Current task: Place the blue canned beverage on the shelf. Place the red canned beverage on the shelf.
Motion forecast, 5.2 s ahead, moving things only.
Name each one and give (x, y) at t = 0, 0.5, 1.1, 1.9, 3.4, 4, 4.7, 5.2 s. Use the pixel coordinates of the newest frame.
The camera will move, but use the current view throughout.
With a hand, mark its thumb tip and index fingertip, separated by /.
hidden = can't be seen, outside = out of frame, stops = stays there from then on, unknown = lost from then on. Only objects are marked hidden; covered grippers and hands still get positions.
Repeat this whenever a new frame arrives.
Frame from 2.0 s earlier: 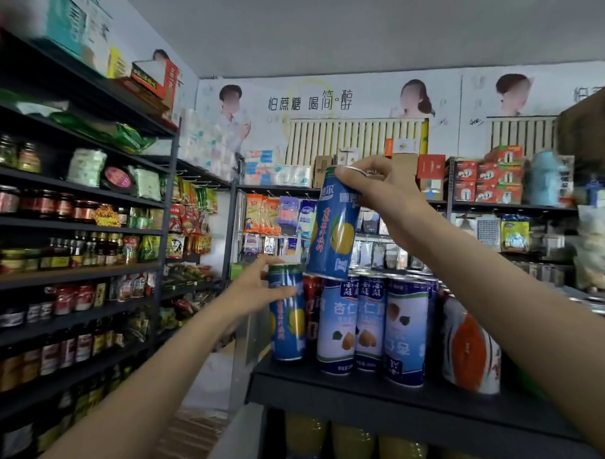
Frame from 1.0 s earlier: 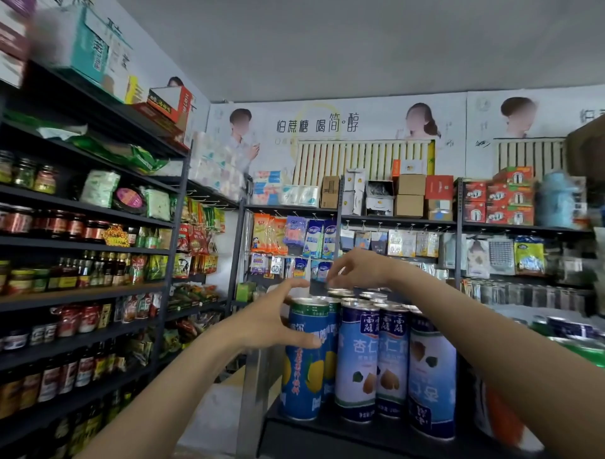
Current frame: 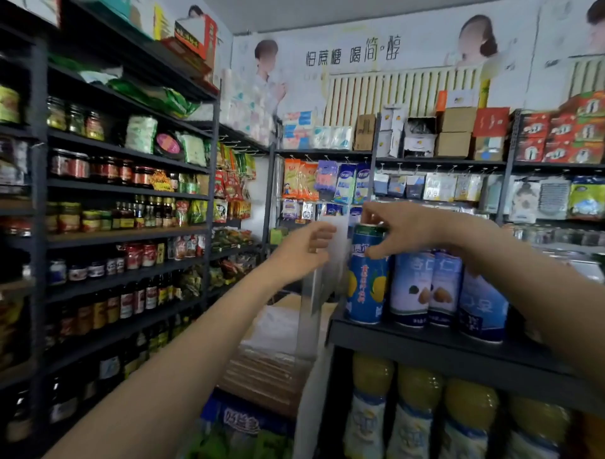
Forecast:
red Coca-Cola Zero can: hidden (364, 262) (362, 257) (475, 168) outside outside outside outside
left hand: (327, 254)/(337, 232) (358, 242)/(371, 221) (365, 247)/(354, 232) (478, 124)/(467, 103) outside outside outside outside
right hand: (359, 255)/(357, 222) (341, 213)/(372, 227) (357, 219)/(361, 220) (452, 179)/(492, 111) outside outside outside outside

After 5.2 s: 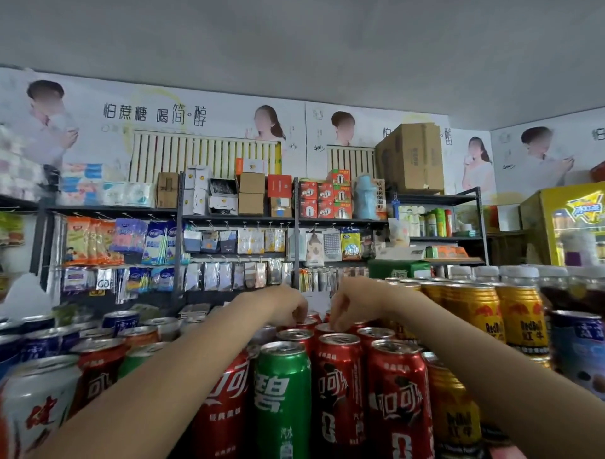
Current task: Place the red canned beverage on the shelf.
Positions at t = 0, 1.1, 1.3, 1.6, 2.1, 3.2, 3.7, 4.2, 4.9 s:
red Coca-Cola Zero can: (399, 402) (399, 402) (399, 402) (399, 402) (396, 403) (364, 393) stops
green Sprite can: (282, 402) (282, 402) (282, 402) (282, 402) (281, 416) (287, 413) (285, 407) (145, 383) (20, 453)
green Sprite can: (142, 362) (142, 362) (142, 362) (142, 362) (142, 362) (142, 362) (120, 427) outside outside
blue almond milk can: hidden hidden hidden hidden hidden hidden hidden (146, 341) (174, 332)
left hand: (294, 318)/(303, 319) (300, 330)/(301, 330) (293, 336)/(296, 337) (292, 337)/(290, 335) (316, 376)/(313, 346) (262, 352)/(258, 321) (167, 382)/(181, 341) (117, 354)/(128, 352) (6, 405)/(84, 331)
right hand: (334, 325)/(330, 324) (326, 332)/(322, 323) (341, 364)/(333, 339) (322, 356)/(322, 328) (390, 393)/(374, 346) (315, 387)/(314, 318) (252, 418)/(271, 342) (127, 382)/(167, 302) outside/(72, 347)

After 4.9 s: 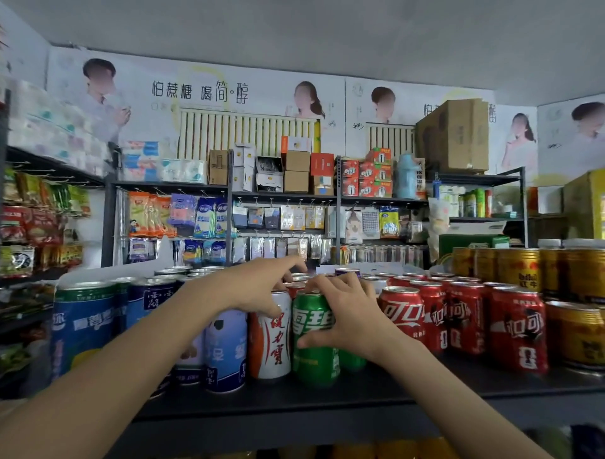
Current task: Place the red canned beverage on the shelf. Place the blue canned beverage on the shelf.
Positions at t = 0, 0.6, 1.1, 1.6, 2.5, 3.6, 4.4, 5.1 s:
green Sprite can: (316, 339) (314, 339) (317, 338) (327, 330) (375, 331) stops
blue almond milk can: (352, 277) (349, 276) (348, 264) (375, 220) (311, 246) (324, 245) (266, 325) (263, 325)
left hand: (283, 313)/(312, 269) (328, 286)/(325, 280) (313, 319)/(315, 300) (329, 312)/(321, 292) (276, 297)/(275, 292) (271, 267)/(271, 249) (225, 305)/(229, 281) (226, 309)/(231, 282)
right hand: (293, 341)/(304, 280) (343, 269)/(348, 264) (336, 246)/(344, 242) (359, 176)/(375, 171) (300, 198)/(313, 200) (307, 192)/(322, 191) (262, 301)/(267, 279) (266, 303)/(265, 277)

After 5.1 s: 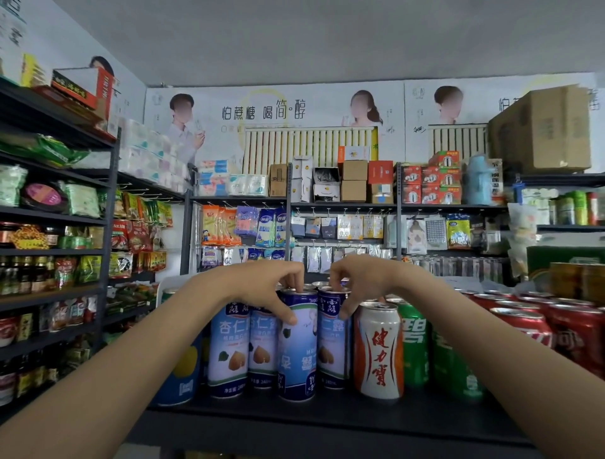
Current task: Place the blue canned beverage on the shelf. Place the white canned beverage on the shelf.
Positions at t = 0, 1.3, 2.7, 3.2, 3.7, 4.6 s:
blue almond milk can: (333, 338) (342, 327) stops
white and orange Jianlibao can: hidden hidden hidden (343, 268) (405, 260) (391, 292)
left hand: (299, 319)/(303, 293) (305, 281)/(311, 275) (325, 286)/(328, 288) (324, 285)/(326, 287) (376, 280)/(378, 282) (358, 290)/(371, 296)
right hand: (336, 316)/(335, 290) (328, 283)/(322, 279) (342, 301)/(316, 288) (347, 269)/(328, 248) (408, 248)/(399, 230) (384, 294)/(378, 282)

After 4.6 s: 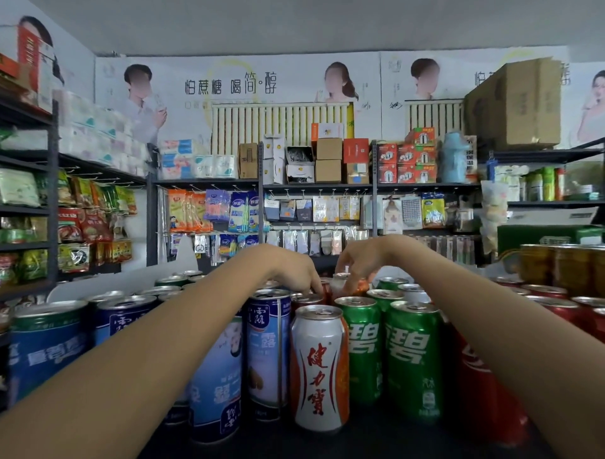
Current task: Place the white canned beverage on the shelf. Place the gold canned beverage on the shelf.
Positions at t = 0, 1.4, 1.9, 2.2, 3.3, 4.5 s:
white and orange Jianlibao can: (346, 288) hidden hidden hidden (427, 327) (427, 327)
red classic Coca-Cola can: (487, 393) (494, 381) (575, 380) (578, 388) stops
gold Red Bull can: hidden hidden (470, 362) (471, 363) outside outside
left hand: (305, 289)/(323, 293) (443, 339)/(432, 299) (450, 331)/(434, 309) (458, 348)/(442, 311) outside/(595, 235) outside
right hand: (339, 291)/(334, 275) (468, 375)/(460, 323) (558, 371)/(541, 313) (468, 328)/(439, 291) outside outside

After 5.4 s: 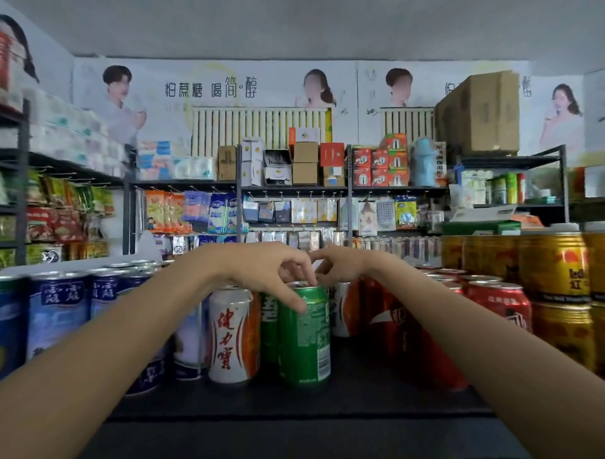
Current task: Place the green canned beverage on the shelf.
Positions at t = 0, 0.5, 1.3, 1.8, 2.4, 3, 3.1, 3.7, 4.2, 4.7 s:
green Sprite can: (304, 334) (297, 335) (297, 334) (297, 334) (297, 334) (333, 330) (350, 323) (345, 316) (336, 323) (336, 323)
green Sprite can: (270, 326) (270, 326) (270, 326) (270, 326) (270, 326) (277, 322) (276, 322) (278, 322) (363, 330) (366, 331)
green Sprite can: hidden (357, 320) (365, 327) (365, 324) (340, 302) hidden hidden hidden hidden hidden
white and orange Jianlibao can: (345, 308) (338, 306) (327, 303) hidden hidden (302, 320) (302, 320) (302, 320) (302, 320) (307, 314)
left hand: (310, 307)/(321, 287) (301, 312)/(309, 290) (277, 277)/(284, 278) (291, 281)/(284, 282) (304, 273)/(302, 279) (287, 292)/(280, 278) (288, 292)/(281, 277) (288, 299)/(288, 275) (376, 303)/(363, 281) (245, 274)/(245, 272)
right hand: (314, 287)/(300, 274) (339, 293)/(335, 276) (319, 287)/(320, 271) (354, 301)/(336, 276) (334, 287)/(322, 265) (331, 322)/(312, 283) (357, 315)/(331, 283) (357, 307)/(334, 274) (375, 328)/(354, 272) (300, 297)/(298, 262)

